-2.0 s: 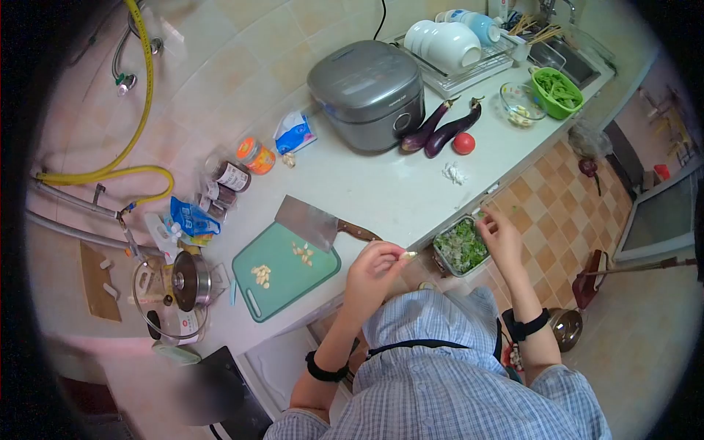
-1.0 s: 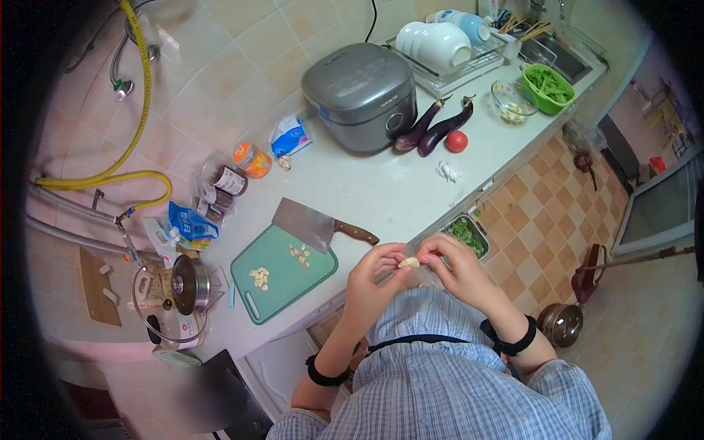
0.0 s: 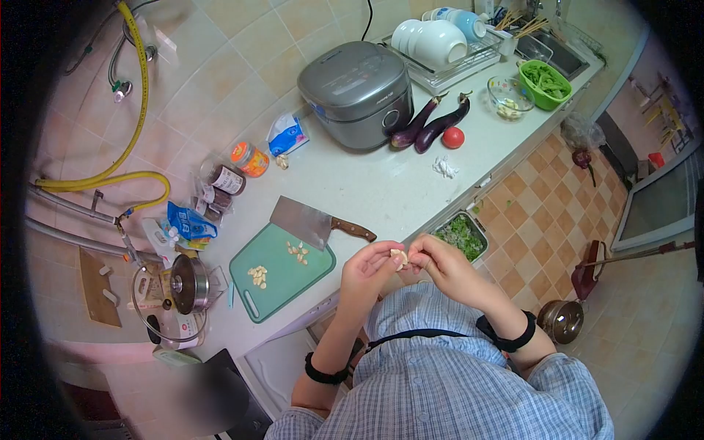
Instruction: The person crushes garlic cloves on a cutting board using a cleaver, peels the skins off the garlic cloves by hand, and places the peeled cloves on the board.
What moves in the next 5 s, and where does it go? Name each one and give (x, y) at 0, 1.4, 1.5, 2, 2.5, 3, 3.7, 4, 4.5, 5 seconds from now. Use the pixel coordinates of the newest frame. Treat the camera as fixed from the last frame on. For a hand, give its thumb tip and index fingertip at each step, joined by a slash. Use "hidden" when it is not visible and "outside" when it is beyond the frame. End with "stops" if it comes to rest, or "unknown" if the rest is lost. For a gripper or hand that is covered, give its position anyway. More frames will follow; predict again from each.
pale garlic clove: (399, 257) (365, 260) (359, 260) (300, 274) (263, 283) (247, 292) (252, 276) (253, 275) stops
left hand: (398, 259)/(400, 246) (366, 267)/(364, 242) (356, 267)/(355, 241) (282, 271)/(299, 255) (249, 281)/(261, 267) (234, 295)/(243, 281) (249, 279)/(246, 269) (250, 278)/(247, 268) (290, 252)/(284, 246) (288, 259)/(287, 256)
right hand: (413, 257)/(412, 257) (378, 258)/(376, 249) (368, 257)/(365, 248) (309, 259)/(305, 252) (254, 280)/(252, 275) (244, 290)/(243, 285) (414, 268)/(424, 266) (447, 261)/(460, 242) (441, 267)/(450, 258) (394, 251)/(395, 248)

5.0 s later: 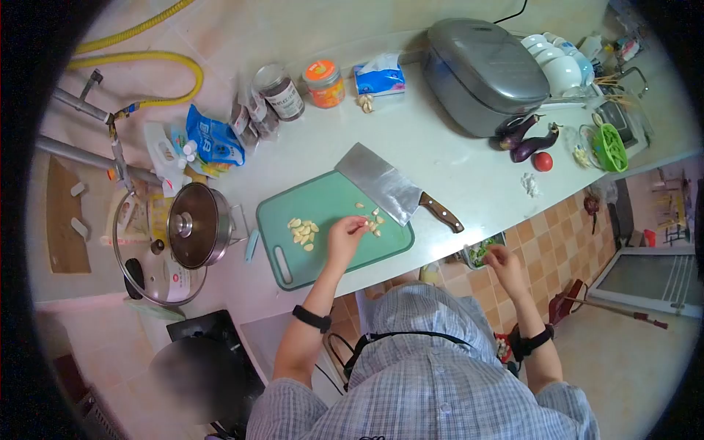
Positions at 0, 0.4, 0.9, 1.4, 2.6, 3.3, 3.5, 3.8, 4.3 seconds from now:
small garlic clove: (366, 223) (445, 234) (503, 248) (541, 256) (551, 262) (552, 264) (551, 268) stops
left hand: (366, 227)/(362, 222) (441, 242)/(443, 234) (499, 245)/(497, 239) (541, 259)/(543, 252) (548, 263)/(549, 255) (548, 269)/(548, 263) (547, 272)/(547, 266) (542, 270)/(542, 264) (542, 269)/(541, 264)
right hand: (489, 254)/(487, 250) (461, 241)/(457, 231) (513, 240)/(513, 232) (547, 251)/(536, 251) (554, 270)/(553, 262) (553, 276)/(554, 261) (553, 277)/(555, 263) (552, 276)/(549, 261) (550, 273)/(546, 261)

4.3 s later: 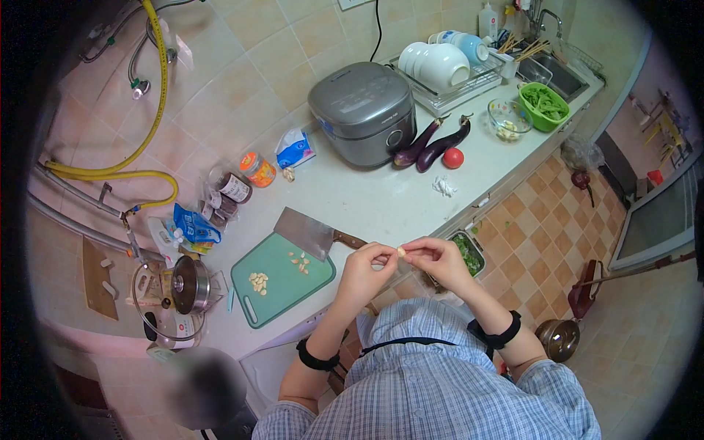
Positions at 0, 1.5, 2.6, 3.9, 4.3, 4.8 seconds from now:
right hand: (408, 259)/(404, 248) (417, 247)/(408, 243) (413, 251)/(409, 238) (413, 248)/(413, 231) (412, 249)/(413, 230) (410, 253)/(409, 235)

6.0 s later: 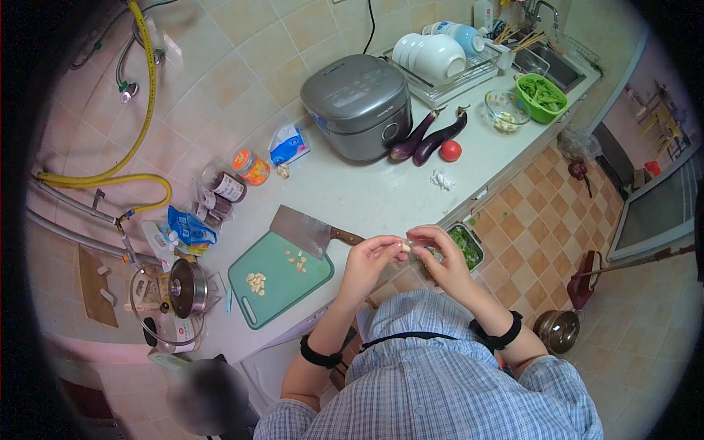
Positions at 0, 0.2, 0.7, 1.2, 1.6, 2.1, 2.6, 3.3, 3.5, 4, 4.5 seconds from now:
small garlic clove: (405, 247) (405, 248) (400, 248) (381, 248) (357, 252) (311, 263) (267, 269) (257, 282) (253, 287) (243, 294) (235, 300)
left hand: (397, 246)/(402, 241) (398, 248)/(404, 242) (398, 254)/(401, 236) (378, 258)/(382, 243) (354, 257)/(356, 242) (303, 267)/(309, 257) (260, 270)/(272, 266) (253, 284)/(263, 287) (244, 283)/(255, 288) (238, 289)/(248, 297) (225, 291)/(237, 299)
right hand: (417, 249)/(415, 235) (416, 251)/(412, 240) (409, 253)/(405, 246) (395, 245)/(392, 236) (364, 253)/(362, 245) (315, 258)/(315, 259) (326, 270)/(325, 264) (260, 283)/(256, 278) (253, 284)/(252, 279) (242, 294)/(239, 289) (234, 298)/(232, 294)

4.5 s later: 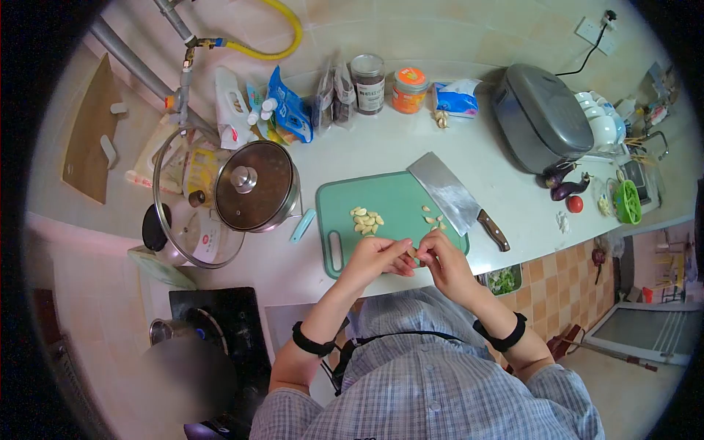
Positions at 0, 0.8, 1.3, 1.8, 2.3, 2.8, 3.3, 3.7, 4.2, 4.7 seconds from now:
small garlic clove: (414, 256) (352, 214) (359, 212) (359, 212) (359, 212) (359, 212) hidden hidden hidden hidden
plump garlic clove: hidden (429, 219) (429, 219) (430, 219) (475, 235) (530, 255) (568, 271) (572, 280) (578, 276) (582, 277)
left hand: (407, 239)/(412, 255) (349, 220)/(348, 214) (360, 216)/(358, 207) (430, 224)/(430, 213) (427, 227)/(426, 223) (533, 255)/(534, 253) (570, 266)/(567, 268) (574, 276)/(572, 280) (583, 277)/(580, 272) (585, 277)/(581, 273)
right hand: (420, 256)/(423, 250) (531, 287)/(532, 281) (551, 296)/(561, 290) (558, 293)/(561, 288) (553, 266)/(550, 267) (555, 264)/(556, 252) (582, 275)/(584, 264) (582, 286)/(584, 274) (587, 281)/(587, 270) (589, 285)/(594, 275)

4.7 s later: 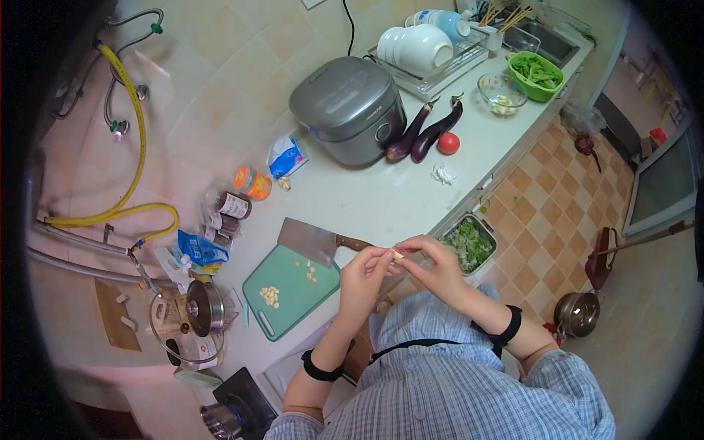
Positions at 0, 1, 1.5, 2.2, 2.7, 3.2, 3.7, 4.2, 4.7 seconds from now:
plump garlic clove: (396, 255) (408, 254) (409, 256) (411, 259) (413, 261) (414, 257) stops
left hand: (390, 256)/(393, 252) (400, 259)/(399, 250) (401, 260)/(399, 254) (402, 264)/(401, 260) (404, 263)/(403, 259) (405, 262)/(403, 256) (405, 262)/(405, 257) (404, 259)/(404, 257) (403, 249)/(405, 246)
right hand: (402, 262)/(401, 246) (411, 261)/(411, 241) (416, 263)/(414, 244) (420, 265)/(417, 244) (415, 271)/(415, 255) (417, 267)/(415, 251) (416, 266)/(415, 253) (414, 270)/(414, 257) (417, 258)/(410, 249)

